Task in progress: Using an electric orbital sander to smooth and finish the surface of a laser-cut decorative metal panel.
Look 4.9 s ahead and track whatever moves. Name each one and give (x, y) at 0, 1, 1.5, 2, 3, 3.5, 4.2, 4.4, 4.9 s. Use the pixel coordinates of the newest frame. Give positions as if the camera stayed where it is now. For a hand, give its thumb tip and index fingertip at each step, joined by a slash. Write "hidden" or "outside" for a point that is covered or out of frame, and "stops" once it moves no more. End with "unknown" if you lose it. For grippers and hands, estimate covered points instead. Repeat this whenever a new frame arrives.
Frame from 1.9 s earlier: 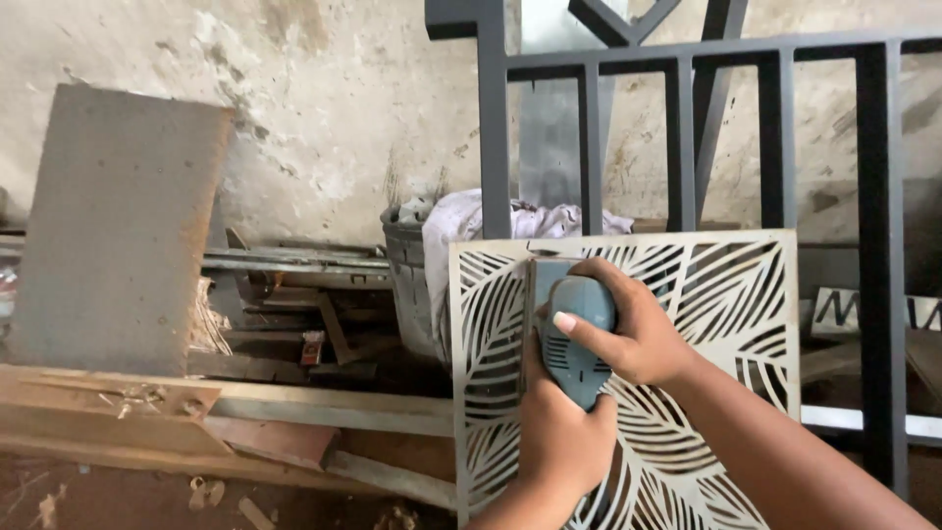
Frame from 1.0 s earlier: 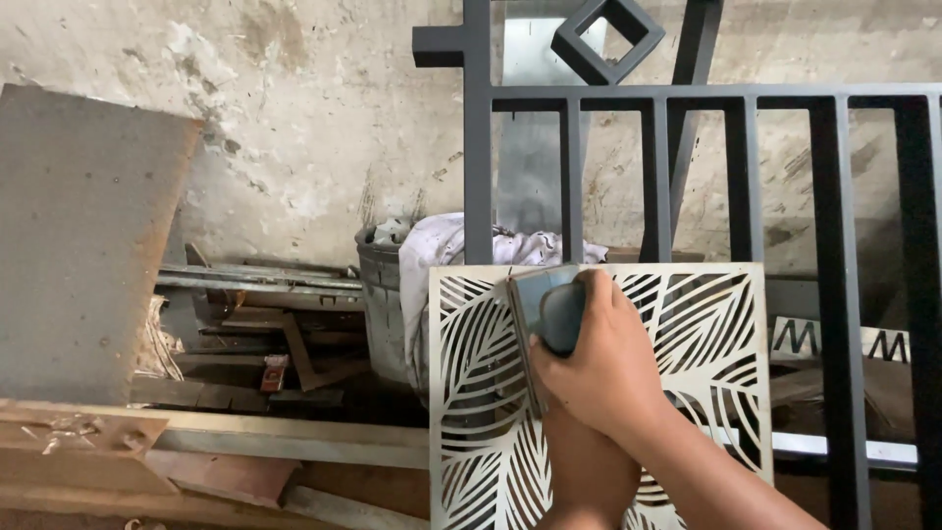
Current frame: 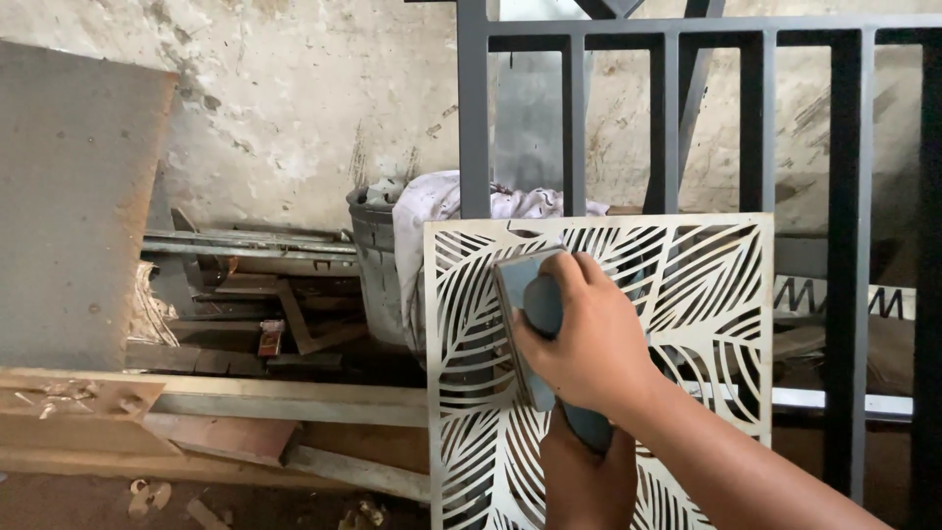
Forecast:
blue-gray electric orbital sander: (551, 333) (586, 326) (532, 330) (574, 330) (569, 346) (527, 356) (576, 322) (540, 340) (539, 370)
left hand: (622, 418)/(603, 398) (643, 421)/(626, 409) (602, 416)/(594, 396) (640, 425)/(624, 406) (452, 436)/(410, 416) (444, 459)/(389, 444) (447, 457)/(389, 459) (442, 458)/(387, 444) (446, 458)/(385, 417)
right hand: (516, 315)/(543, 279) (561, 290)/(593, 259) (498, 301)/(526, 264) (543, 296)/(577, 263) (528, 307)/(554, 271) (484, 333)/(501, 289) (537, 270)/(573, 237) (502, 305)/(525, 274) (500, 349)/(517, 313)

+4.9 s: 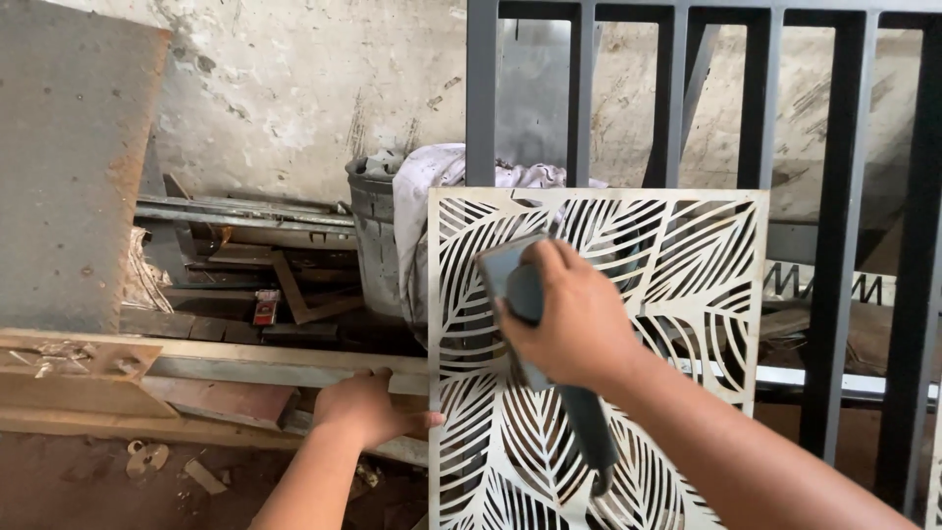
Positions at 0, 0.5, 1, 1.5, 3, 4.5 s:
blue-gray electric orbital sander: (542, 330) (598, 283) (587, 291) (590, 263) (560, 268) (543, 255)
left hand: (446, 415)/(387, 377) (449, 416)/(387, 403) (449, 413)/(390, 420) (448, 410)/(388, 418) (448, 410)/(385, 419) (442, 413)/(388, 403)
right hand: (505, 308)/(522, 275) (564, 236)/(598, 205) (545, 249)/(576, 219) (565, 204)/(604, 183) (522, 213)/(556, 179) (517, 197)/(548, 166)

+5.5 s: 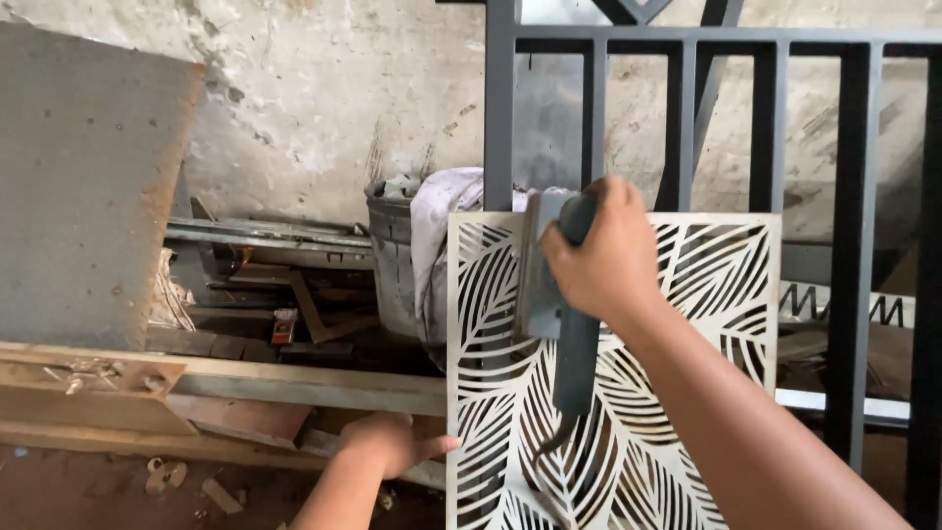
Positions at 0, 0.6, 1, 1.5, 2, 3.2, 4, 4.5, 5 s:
blue-gray electric orbital sander: (565, 286) (583, 292) (637, 288) (641, 294) (691, 302) (610, 288) (610, 298) (597, 293) (620, 266)
left hand: (463, 439)/(405, 438) (472, 424)/(427, 348) (527, 430)/(520, 354) (540, 373)/(516, 301) (556, 408)/(531, 328) (518, 375)/(509, 315) (567, 402)/(554, 378) (657, 392)/(638, 399) (711, 394)/(693, 385)
right hand: (545, 233)/(581, 205) (560, 238)/(595, 207) (618, 229)/(653, 205) (612, 253)/(638, 211) (662, 255)/(686, 217) (588, 238)/(619, 204) (571, 254)/(597, 219) (567, 249)/(622, 219) (590, 262)/(659, 206)

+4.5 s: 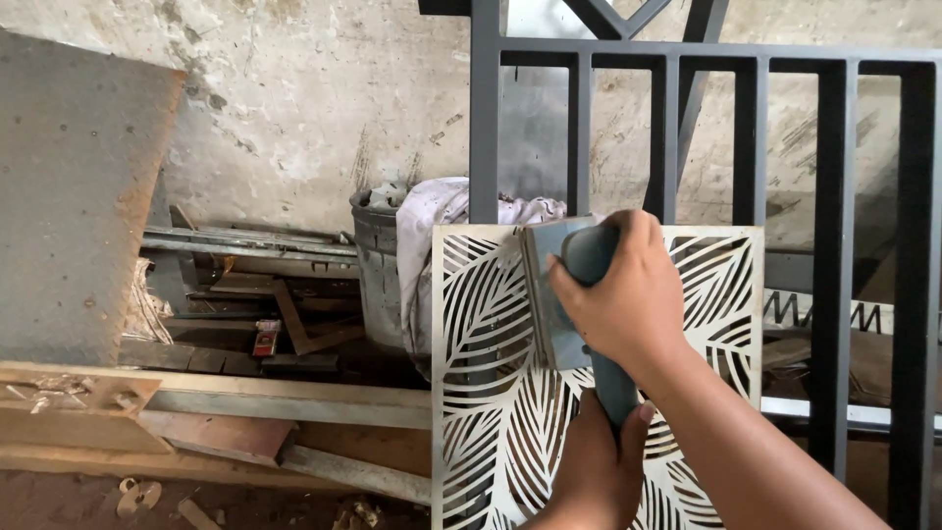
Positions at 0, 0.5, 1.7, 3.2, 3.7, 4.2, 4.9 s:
blue-gray electric orbital sander: (581, 306) (604, 279) (535, 233) (528, 226) (627, 236) (560, 243) (566, 258)
left hand: (642, 407)/(622, 413) (695, 409)/(677, 399) (494, 411)/(428, 354) (494, 412)/(423, 350) (493, 412)/(423, 352) (492, 409)/(427, 353) (476, 411)/(426, 348)
right hand: (551, 262)/(606, 232) (575, 275)/(643, 220) (493, 238)/(502, 177) (483, 237)/(487, 177) (594, 252)/(596, 182) (514, 270)/(512, 199) (500, 258)/(509, 198)

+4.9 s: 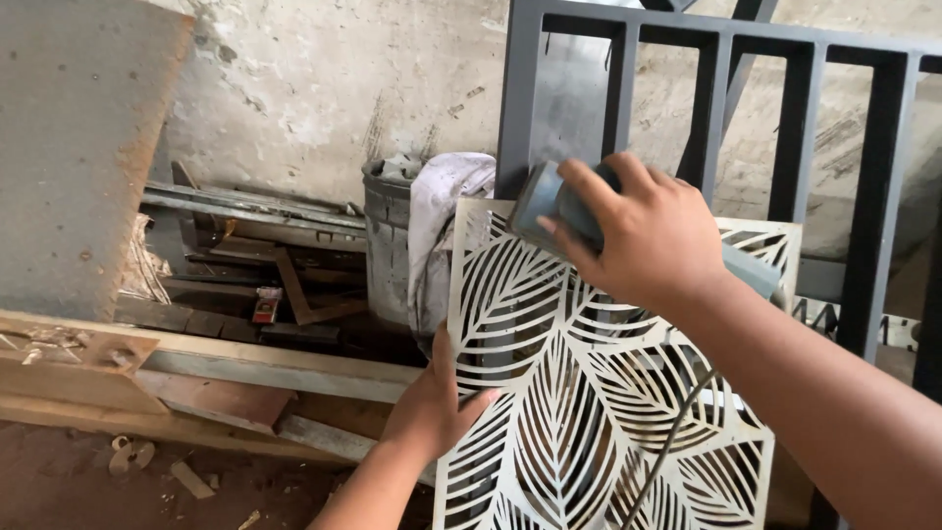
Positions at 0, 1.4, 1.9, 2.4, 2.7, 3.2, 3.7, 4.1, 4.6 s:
blue-gray electric orbital sander: (615, 236) (638, 273) (684, 274) (661, 292) (700, 270) (680, 283) (679, 276) (691, 269) (702, 256)
right hand: (544, 231)/(558, 167) (576, 261)/(601, 199) (637, 251)/(667, 199) (587, 293)/(610, 233) (651, 244)/(684, 190) (616, 273)/(644, 213) (618, 255)/(652, 193) (649, 230)/(685, 179) (666, 208)/(706, 166)

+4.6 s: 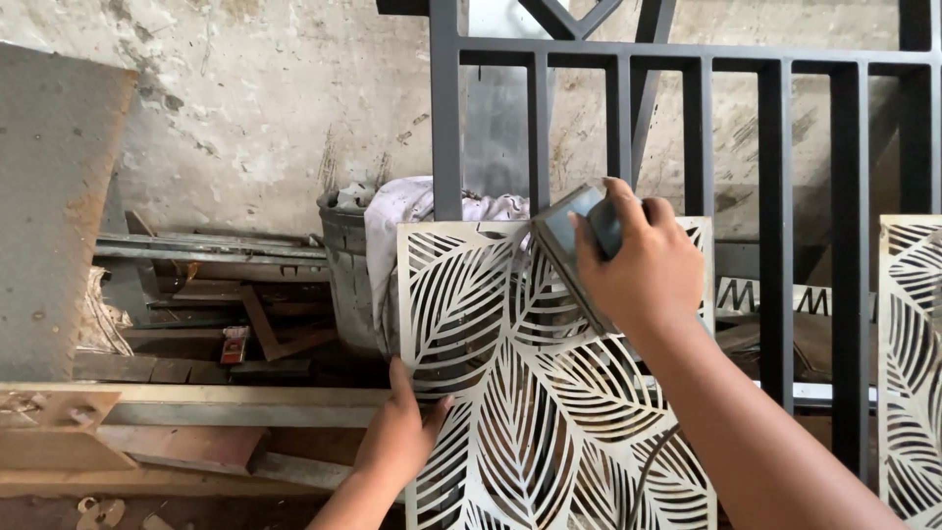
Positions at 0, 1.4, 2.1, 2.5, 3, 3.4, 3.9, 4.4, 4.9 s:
blue-gray electric orbital sander: (611, 262) (671, 257) (631, 283) (629, 281) (634, 297) (631, 296) (628, 311) (633, 285) (622, 288)
right hand: (574, 222)/(605, 181) (650, 206)/(687, 164) (582, 275)/(600, 209) (578, 274)/(596, 213) (576, 300)/(584, 236) (572, 304)/(577, 239) (570, 331)/(562, 273) (579, 286)/(587, 220) (565, 290)/(575, 226)

